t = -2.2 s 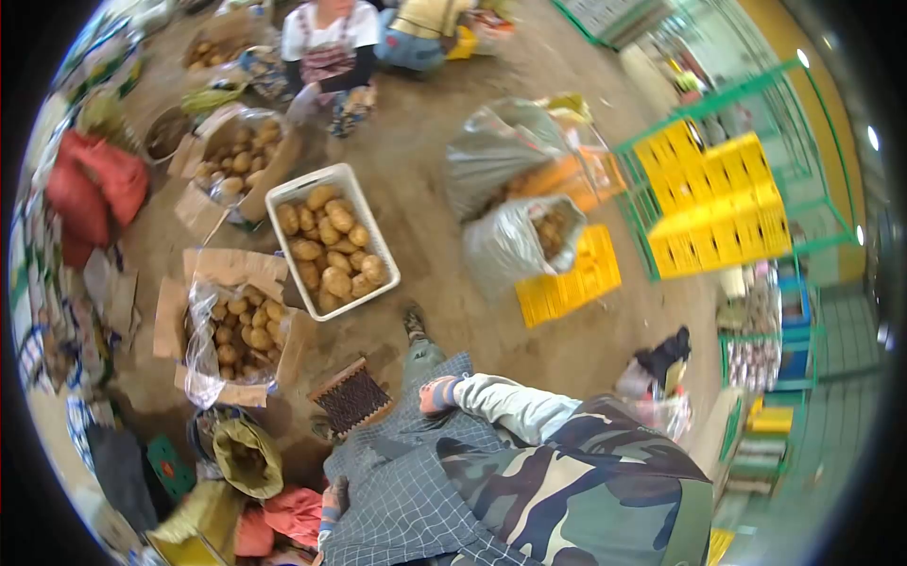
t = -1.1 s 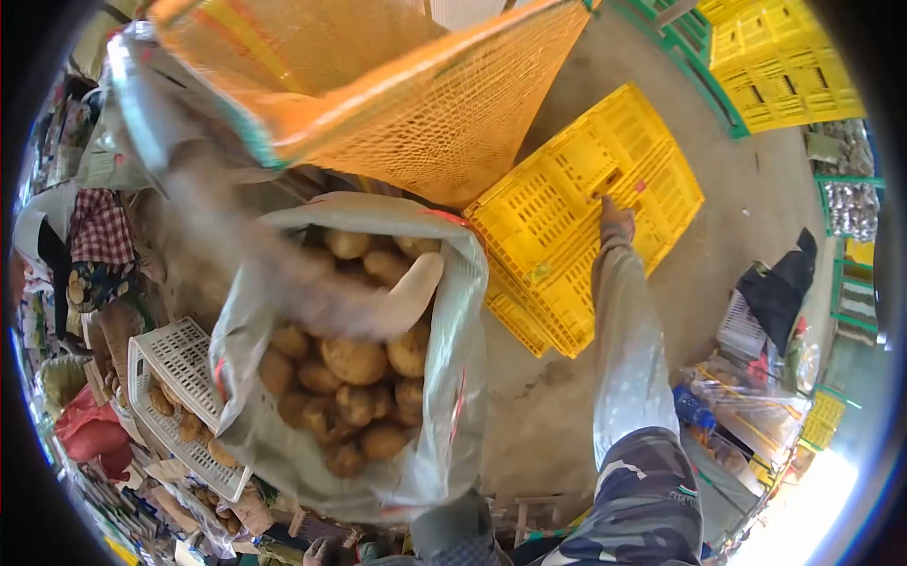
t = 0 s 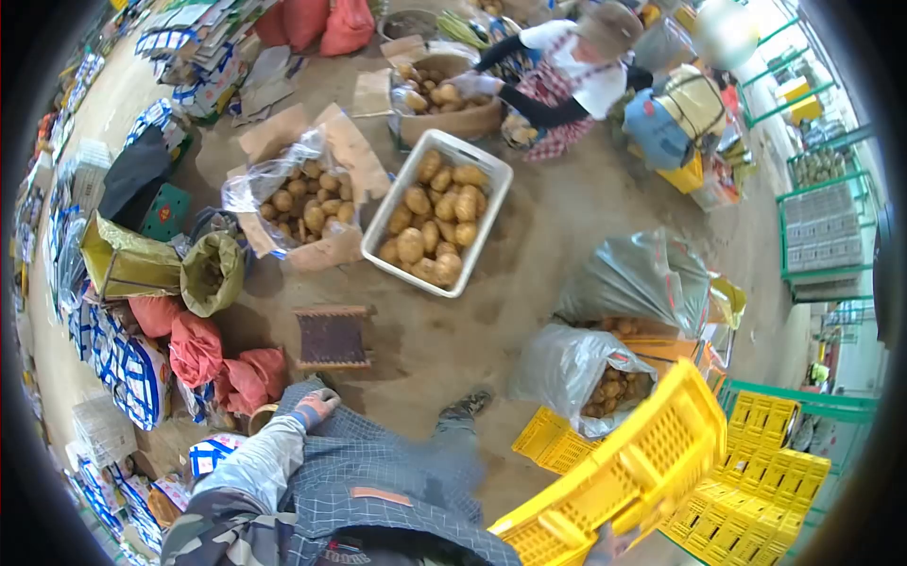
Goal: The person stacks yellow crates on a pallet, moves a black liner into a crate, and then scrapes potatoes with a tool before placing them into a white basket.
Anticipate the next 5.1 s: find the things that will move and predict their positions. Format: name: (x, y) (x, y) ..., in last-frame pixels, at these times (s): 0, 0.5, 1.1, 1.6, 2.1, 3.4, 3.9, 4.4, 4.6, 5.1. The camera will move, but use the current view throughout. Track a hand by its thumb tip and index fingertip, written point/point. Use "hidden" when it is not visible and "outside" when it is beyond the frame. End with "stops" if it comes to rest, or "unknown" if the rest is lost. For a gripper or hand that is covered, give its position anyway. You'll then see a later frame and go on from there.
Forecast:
yellow folding crate: (624, 474) (428, 231) (410, 178) (400, 181) (413, 203) (402, 173) (411, 175) (411, 183) (425, 192) (433, 189)
left hand: (336, 400)/(334, 398) (226, 349)/(230, 354) (362, 208)/(363, 198) (361, 188)/(353, 198) (383, 219)/(388, 217) (227, 263)/(228, 262) (165, 269)/(169, 273) (204, 309)/(208, 313) (193, 283)/(196, 286) (134, 178)/(120, 179)
right hand: (609, 516)/(634, 512) (440, 232)/(465, 214) (439, 162)/(440, 152) (432, 170)/(440, 165) (439, 219)/(442, 222) (334, 205)/(338, 196) (323, 205)/(336, 200) (334, 229)/(345, 221) (375, 260)/(386, 258) (345, 254)/(356, 264)

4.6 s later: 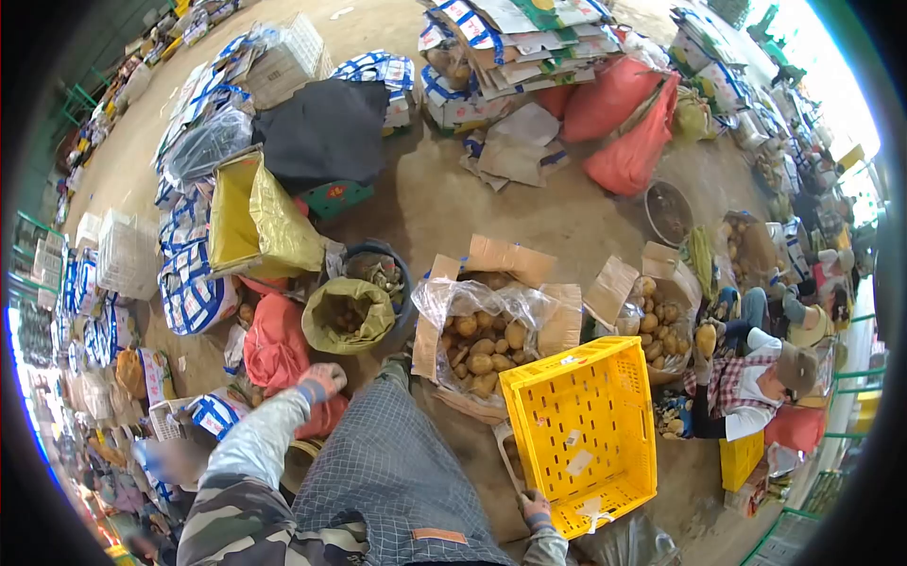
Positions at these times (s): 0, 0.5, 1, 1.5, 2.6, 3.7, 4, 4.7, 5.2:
black liner bag: (323, 132) (323, 135) (279, 140) (502, 314) (617, 453) (571, 444) (550, 429) (559, 459) (569, 467)
left hand: (343, 379)/(341, 375) (334, 160)/(317, 142) (237, 103)/(231, 97) (588, 381)/(575, 387) (675, 441)/(673, 445) (577, 390)/(584, 373) (605, 390)/(596, 389) (594, 381)/(593, 373) (617, 390)/(620, 378)
right hand: (518, 496)/(524, 493) (505, 485)/(503, 488) (503, 437)/(500, 440) (578, 389)/(551, 369) (658, 540)/(656, 537) (626, 518)/(649, 518) (585, 480)/(588, 478) (628, 529)/(630, 523) (622, 554)/(624, 552)

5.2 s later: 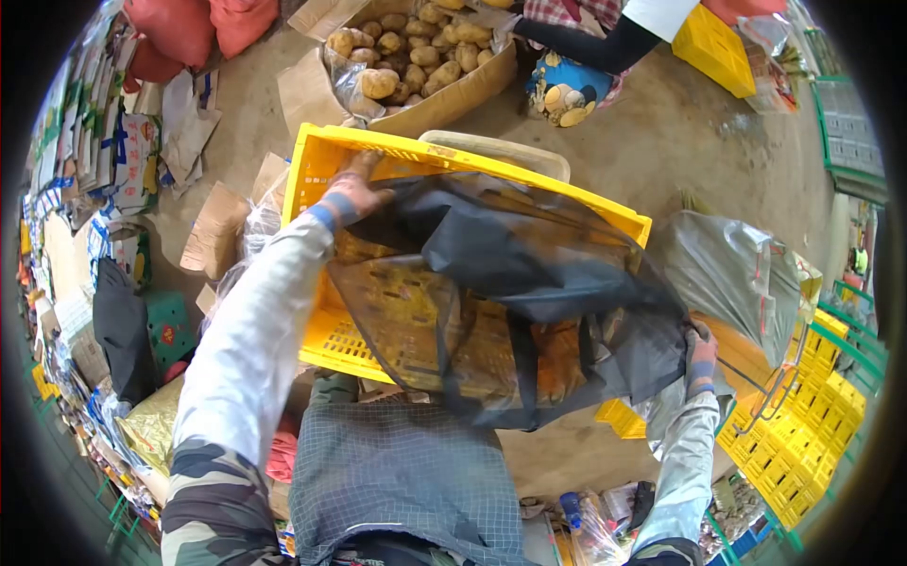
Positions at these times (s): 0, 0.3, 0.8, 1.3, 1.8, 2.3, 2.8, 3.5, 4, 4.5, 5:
yellow folding crate: (456, 262) (456, 262) (456, 262) (456, 262) (443, 286) (449, 274) (452, 276) (456, 285) (607, 358) (634, 316) (628, 299)
black liner bag: (503, 290) (527, 316) (463, 244) (444, 252) (434, 282) (448, 271) (446, 275) (443, 290) (620, 360) (641, 317) (633, 297)
left hand: (387, 191)/(381, 170) (356, 251)/(349, 240) (283, 96)/(271, 99) (274, 287)/(264, 247) (286, 389)/(290, 376) (301, 363)/(295, 353) (315, 367)/(320, 359) (363, 380)/(364, 370) (579, 326)/(548, 285) (631, 229)/(607, 215) (575, 217)/(560, 197)
right hand: (690, 330)/(692, 322) (717, 336)/(716, 330) (657, 185)/(671, 181) (645, 330)/(661, 305) (571, 425)/(572, 412) (540, 407)/(543, 393) (598, 372)/(598, 363) (431, 422)/(432, 401) (531, 402)/(551, 386) (590, 295)/(604, 283) (585, 242)/(589, 236)

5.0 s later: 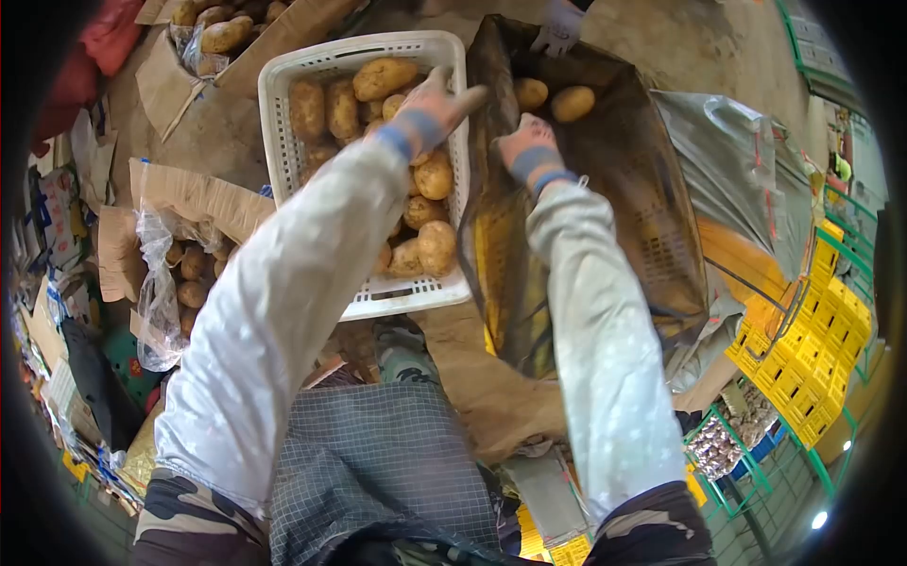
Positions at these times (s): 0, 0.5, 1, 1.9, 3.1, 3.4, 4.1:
yellow folding crate: (588, 205) (555, 173) (558, 152) stops
black liner bag: (592, 201) (559, 174) (561, 152) stops
left hand: (472, 100)/(451, 82) (355, 321)/(362, 291) (337, 320)/(352, 295) (261, 475)/(257, 461) (246, 481)/(249, 470) (220, 351)/(218, 342) (231, 288)/(226, 283)
right hand: (504, 135)/(511, 127) (486, 118)/(523, 91) (505, 230)/(533, 216) (373, 504)/(382, 477) outside/(367, 552) (304, 457)/(306, 432) (282, 361)/(279, 348)

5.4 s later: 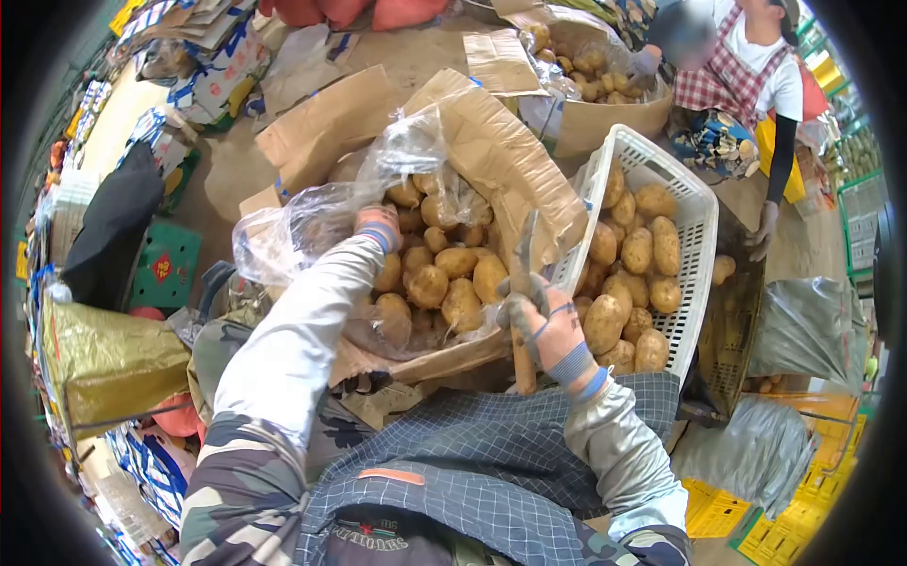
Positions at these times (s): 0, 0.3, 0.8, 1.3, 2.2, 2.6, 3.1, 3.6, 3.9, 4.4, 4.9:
wooden-handled knife: (522, 300) (536, 287) (481, 309) (477, 284) (703, 392) (715, 344) (562, 270) (497, 292) (484, 289) (481, 312) (494, 336)
large pale potato: hidden hidden (390, 292) (395, 283) (692, 371) (694, 377) (698, 384) stops
large dirt-speckled potato: (462, 304) (462, 304) (462, 304) (462, 304) (462, 304) (462, 304) (482, 292) (421, 286) (433, 289) (426, 279) (439, 315)
left hand: (397, 227)/(390, 212) (400, 245)/(387, 221) (343, 271)/(394, 270) (354, 251)/(401, 270) (483, 303)/(495, 257) (464, 300)/(470, 273) (499, 289)/(476, 252) (385, 235)/(441, 263) (394, 251)/(445, 273) (378, 251)/(421, 253) (400, 259)/(443, 266)
right hand: (517, 300)/(506, 289) (531, 287)/(524, 278) (478, 330)/(486, 292) (442, 312)/(448, 269) (702, 367)/(709, 373) (705, 329)/(707, 321) (530, 287)/(540, 261) (473, 317)/(489, 252) (460, 328)/(473, 254) (477, 327)/(481, 295) (476, 314)/(462, 296)

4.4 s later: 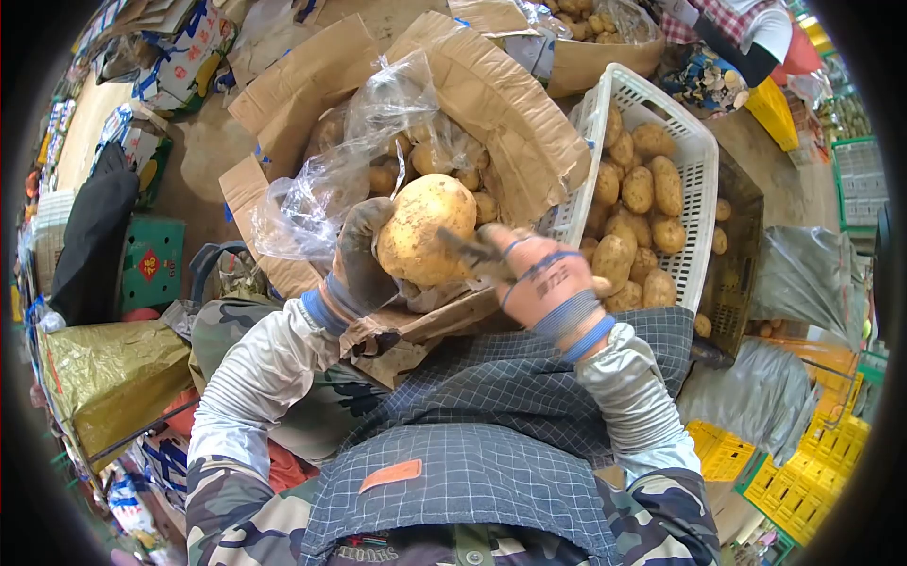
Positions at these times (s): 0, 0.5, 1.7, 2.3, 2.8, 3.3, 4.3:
wooden-handled knife: (496, 260) (516, 286) (635, 263) (627, 273) (714, 363) (719, 433) (779, 283)
large dirt-speckled potato: (428, 231) (447, 267) (622, 191) (612, 204) (764, 300) (757, 398) hidden
oval tan potato: hidden hidden hidden hidden hidden (420, 288) (440, 225)
left hand: (377, 205)/(424, 203) (405, 210)/(451, 215) (471, 261)/(477, 231) (424, 306)/(419, 277) (417, 289)/(414, 266) (426, 270)/(439, 267) (412, 220)/(430, 188)
right hand: (493, 278)/(494, 242) (496, 264)/(476, 246) (662, 212)/(617, 211) (653, 227)/(611, 221) (761, 327)/(743, 324) (764, 423)/(756, 400) (773, 281)/(772, 260)

